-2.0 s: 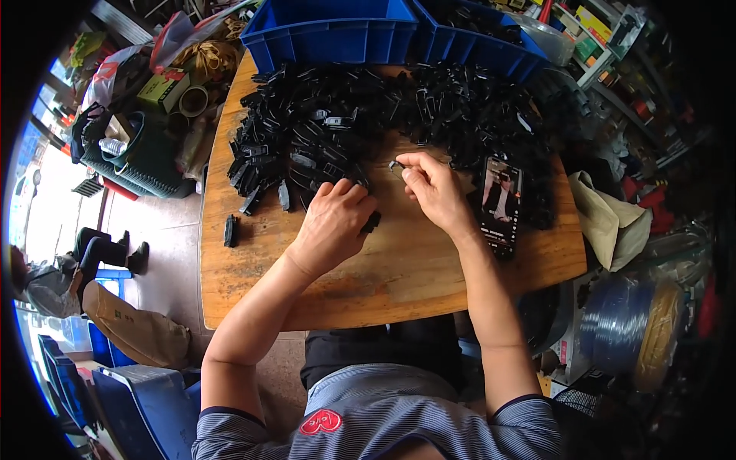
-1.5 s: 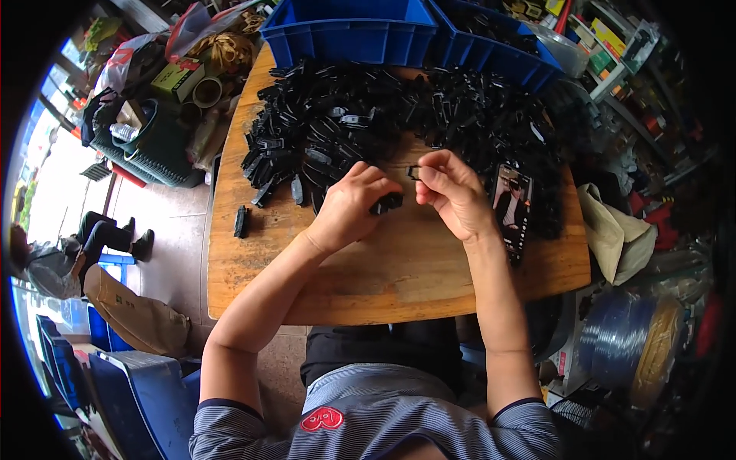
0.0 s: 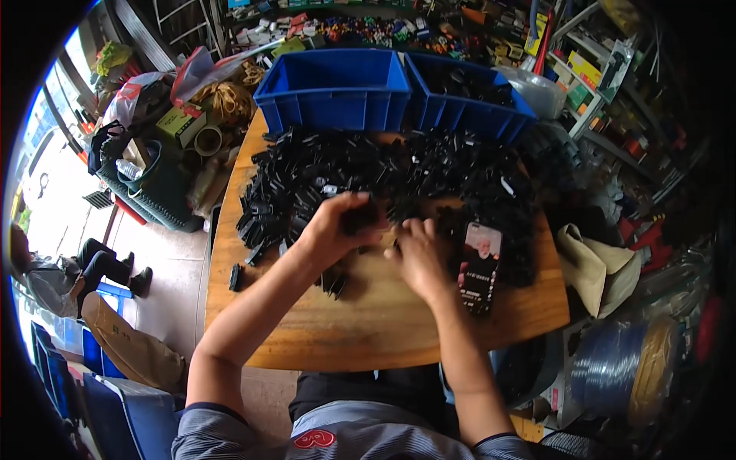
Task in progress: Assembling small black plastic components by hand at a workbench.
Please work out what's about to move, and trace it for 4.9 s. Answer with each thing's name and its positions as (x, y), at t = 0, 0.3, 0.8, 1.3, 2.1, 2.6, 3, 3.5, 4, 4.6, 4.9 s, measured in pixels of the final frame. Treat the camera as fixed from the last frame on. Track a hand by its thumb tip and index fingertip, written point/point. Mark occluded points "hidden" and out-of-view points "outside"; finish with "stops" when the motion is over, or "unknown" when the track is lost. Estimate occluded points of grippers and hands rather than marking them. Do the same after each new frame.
black plastic buckle body: (359, 219) (432, 79) hidden hidden hidden hidden hidden hidden hidden hidden hidden
black plastic buckle body: hidden hidden hidden (362, 266) (353, 257) (351, 256) (345, 262) (302, 234) (311, 248) (321, 265) (318, 264)
black plastic clip frame: hidden hidden (404, 239) (393, 234) (366, 261) (366, 259) (358, 272) (305, 235) hidden hidden hidden
black plastic buckle body: hidden hidden hidden hidden hidden hidden hidden hidden (340, 281) (349, 258) (346, 258)
black plastic clip frame: hidden hidden hidden hidden hidden hidden hidden (403, 240) (359, 251) (367, 263) (367, 273)
left hand: (364, 200)/(374, 197) (442, 49)/(444, 58) (323, 244)/(327, 236) (367, 278)/(366, 258) (354, 270)/(350, 254) (351, 268)/(349, 253) (348, 271)/(347, 255) (313, 236)/(316, 216) (323, 278)/(325, 267) (346, 269)/(344, 250) (343, 268)/(345, 246)
right hand: (394, 251)/(398, 231) (380, 267)/(382, 249) (419, 239)/(409, 233) (399, 236)/(397, 223) (367, 261)/(364, 243) (376, 253)/(379, 251) (360, 261)/(353, 255) (397, 243)/(404, 230) (367, 250)/(361, 247) (372, 248)/(363, 248) (368, 255)/(358, 252)

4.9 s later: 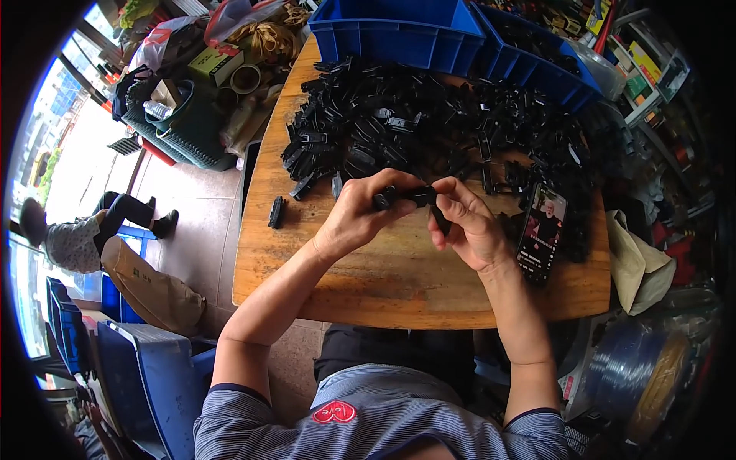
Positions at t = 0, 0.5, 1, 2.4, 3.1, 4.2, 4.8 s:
black plastic buckle body: (383, 200) (408, 211) (399, 196) (386, 179) (386, 201) hidden hidden
black plastic buckle body: (416, 197) (427, 213) (413, 198) (403, 181) hidden hidden hidden
black plastic clip frame: (439, 216) (425, 239) hidden hidden hidden hidden hidden
black plastic clip frame: hidden hidden hidden (432, 188) (443, 216) hidden hidden
left hand: (411, 208)/(416, 183) (441, 229)/(445, 190) (425, 213)/(419, 207) (410, 195)/(412, 184) (418, 214)/(418, 190) (528, 15)/(523, 16) (376, 213)/(364, 202)
right hand: (445, 196)/(430, 192) (439, 189)/(436, 178) (437, 189)/(454, 185) (429, 195)/(430, 182) (441, 193)/(431, 189) (465, 198)/(462, 178) (425, 230)/(428, 219)

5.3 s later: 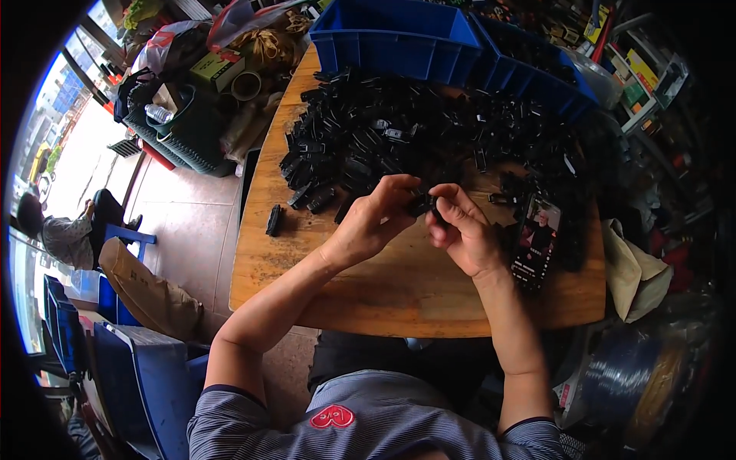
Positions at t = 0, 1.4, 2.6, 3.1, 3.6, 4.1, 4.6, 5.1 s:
black plastic buckle body: (419, 206) (323, 173) (376, 223) (370, 218) (393, 217) (379, 209) (351, 177) hidden
black plastic clip frame: (437, 214) (328, 173) hidden hidden hidden hidden hidden hidden
black plastic buckle body: hidden hidden (404, 217) (395, 214) (410, 218) (398, 206) (368, 176) hidden
black plastic clip frame: hidden hidden (429, 232) (414, 234) (421, 222) (402, 208) hidden hidden
left hand: (411, 217)/(412, 189) (343, 186)/(334, 173) (405, 228)/(404, 205) (397, 228)/(396, 213) (424, 230)/(422, 219) (408, 222)/(413, 202) (367, 194)/(380, 162) (334, 185)/(326, 166)
right hand: (443, 200)/(434, 193) (498, 206)/(497, 200) (434, 216)/(419, 207) (422, 217)/(401, 202) (425, 213)/(419, 198) (477, 200)/(483, 195) (469, 202)/(475, 198) (472, 217)/(474, 195)

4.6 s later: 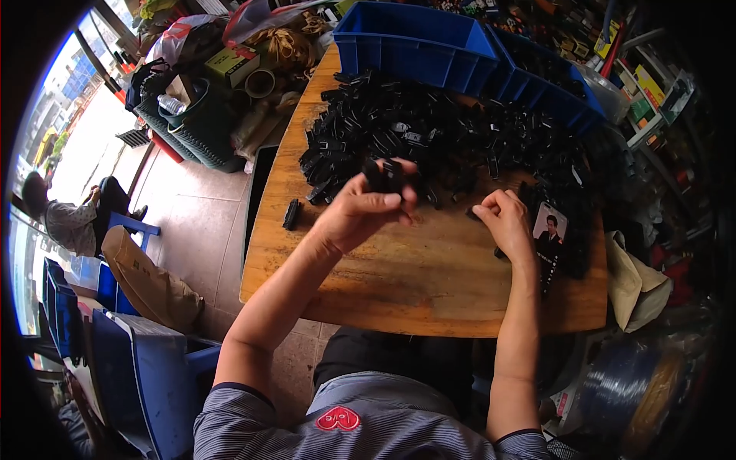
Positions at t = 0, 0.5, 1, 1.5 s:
black plastic clip frame: (475, 213) (488, 214) (456, 239) (459, 242)
black plastic buckle body: hidden (345, 176) (345, 194) (364, 202)
left hand: (392, 193)/(404, 164) (356, 183)/(349, 165) (349, 197)/(354, 187) (364, 210)/(355, 197)
right hand: (483, 208)/(489, 205) (486, 223)/(488, 201) (459, 238)/(466, 222) (461, 298)/(459, 287)

